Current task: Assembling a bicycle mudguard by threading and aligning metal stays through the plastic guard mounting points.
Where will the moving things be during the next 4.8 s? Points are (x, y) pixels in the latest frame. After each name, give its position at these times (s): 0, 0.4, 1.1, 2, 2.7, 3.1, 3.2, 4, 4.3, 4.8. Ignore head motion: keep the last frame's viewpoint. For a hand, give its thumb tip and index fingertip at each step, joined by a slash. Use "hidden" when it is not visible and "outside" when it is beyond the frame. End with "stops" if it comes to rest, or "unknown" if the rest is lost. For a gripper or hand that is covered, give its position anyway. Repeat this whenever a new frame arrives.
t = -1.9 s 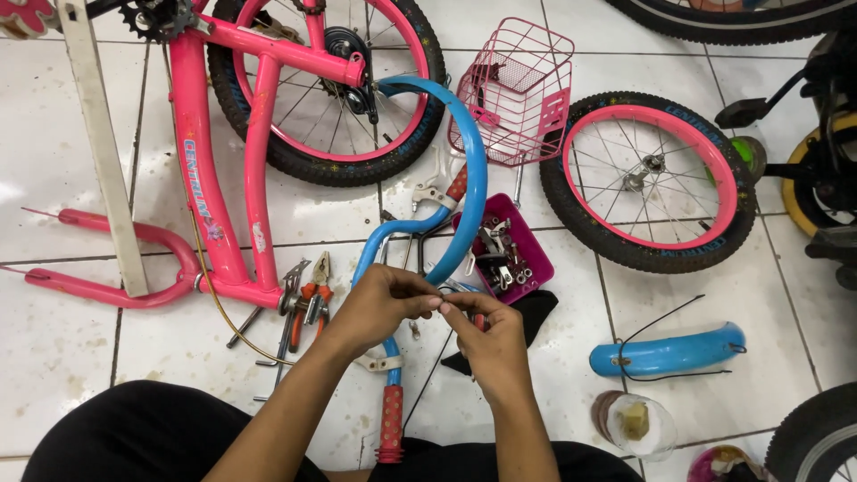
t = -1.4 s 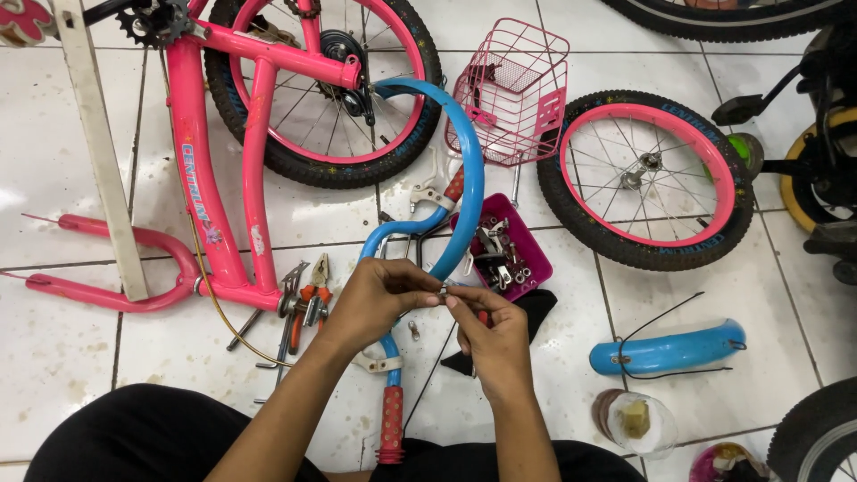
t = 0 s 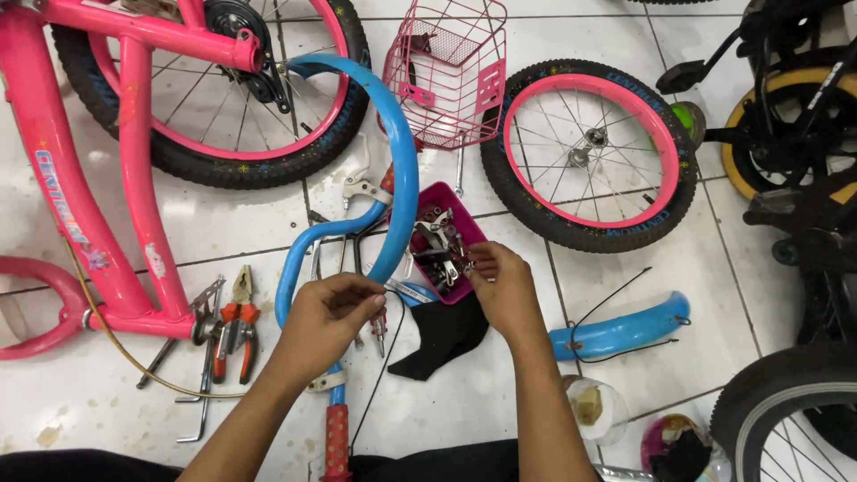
black wire mudguard stay: (400, 319) (400, 319) (400, 319) (400, 319) (400, 319) (400, 319) (400, 319) (406, 297) (405, 294) (423, 303)
left hand: (379, 304)/(384, 293) (384, 306)/(390, 300) (382, 305)/(386, 298) (386, 308)/(390, 299) (370, 304)/(367, 286) (334, 298)/(330, 276) (319, 291)/(318, 269) (330, 306)/(329, 279) (345, 307)/(339, 283) (349, 313)/(348, 287)
right hand: (470, 274)/(471, 250) (450, 277)/(451, 258) (479, 260)/(472, 230) (447, 284)/(440, 262) (473, 276)/(465, 261) (375, 343)/(377, 333) (364, 346)/(366, 330) (407, 318)/(419, 320) (403, 309)/(412, 302) (433, 313)/(429, 313)

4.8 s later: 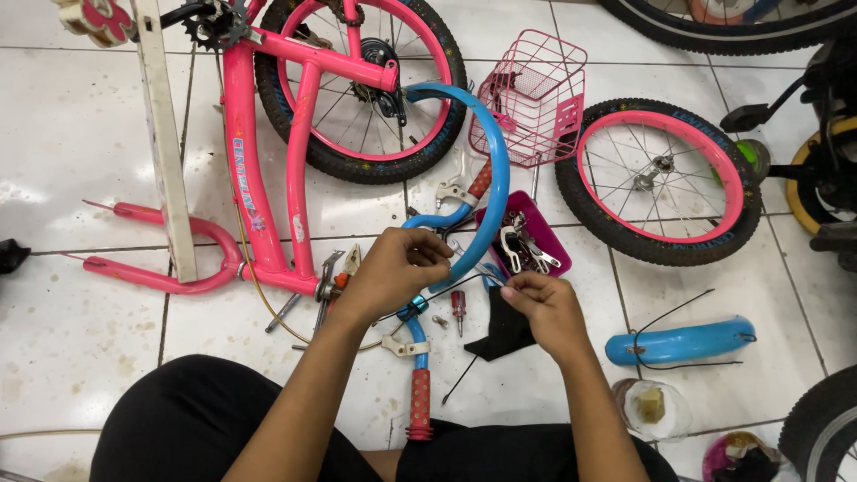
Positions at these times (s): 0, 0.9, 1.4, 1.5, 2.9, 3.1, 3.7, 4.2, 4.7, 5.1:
black wire mudguard stay: (501, 284) (657, 306) (625, 294) (626, 271) (633, 289) stops
left hand: (452, 273)/(448, 256) (477, 284)/(481, 265) (476, 286)/(474, 270) (473, 281)/(473, 266) (459, 282)/(462, 263) (458, 284)/(458, 266) (459, 282)/(458, 277) (457, 286)/(455, 278) (461, 326)/(461, 312) (462, 333)/(464, 312)
right hand: (509, 294)/(505, 294) (679, 254)/(688, 298) (634, 282)/(636, 286) (592, 278)/(588, 288) (469, 304)/(466, 299) (503, 298)/(485, 288) (456, 322)/(454, 315) (460, 323)/(460, 320) (501, 309)/(498, 312) (493, 310)/(491, 312)

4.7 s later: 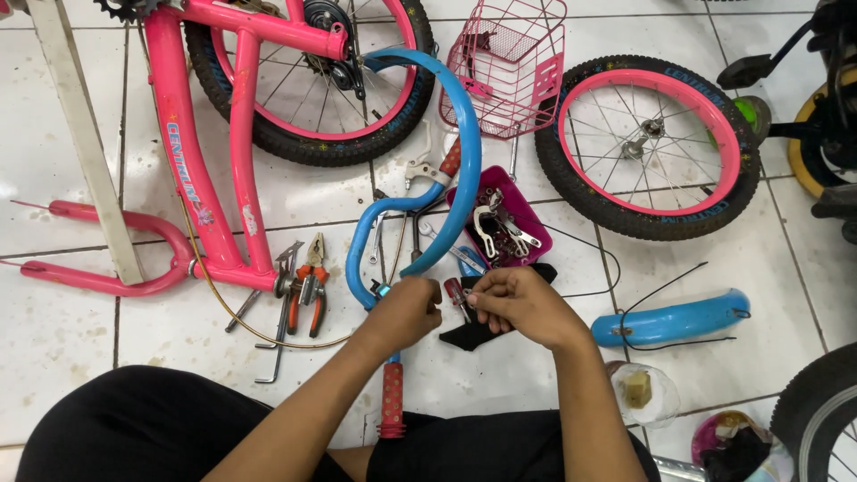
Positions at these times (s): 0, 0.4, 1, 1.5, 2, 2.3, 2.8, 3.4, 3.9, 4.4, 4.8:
small metal bolt: hidden hidden (435, 277) (424, 273) (403, 313) (412, 304) (426, 288) (426, 300) (427, 295) stops
left hand: (437, 317)/(437, 302) (436, 326)/(439, 303) (430, 265)/(436, 262) (415, 258)/(419, 260) (395, 302)/(408, 293) (393, 309)/(408, 313) (409, 294)/(425, 282) (412, 298)/(430, 296) (417, 292)/(425, 294) (417, 286)/(426, 290) (415, 283)/(424, 289)
right hand: (476, 300)/(473, 302) (468, 301)/(466, 303) (461, 280)/(459, 282) (481, 284)/(485, 274) (455, 302)/(452, 281) (447, 300)/(448, 277) (437, 299)/(450, 275) (431, 304)/(441, 270) (430, 301)/(448, 265) (435, 291)/(446, 274) (435, 291)/(446, 276)

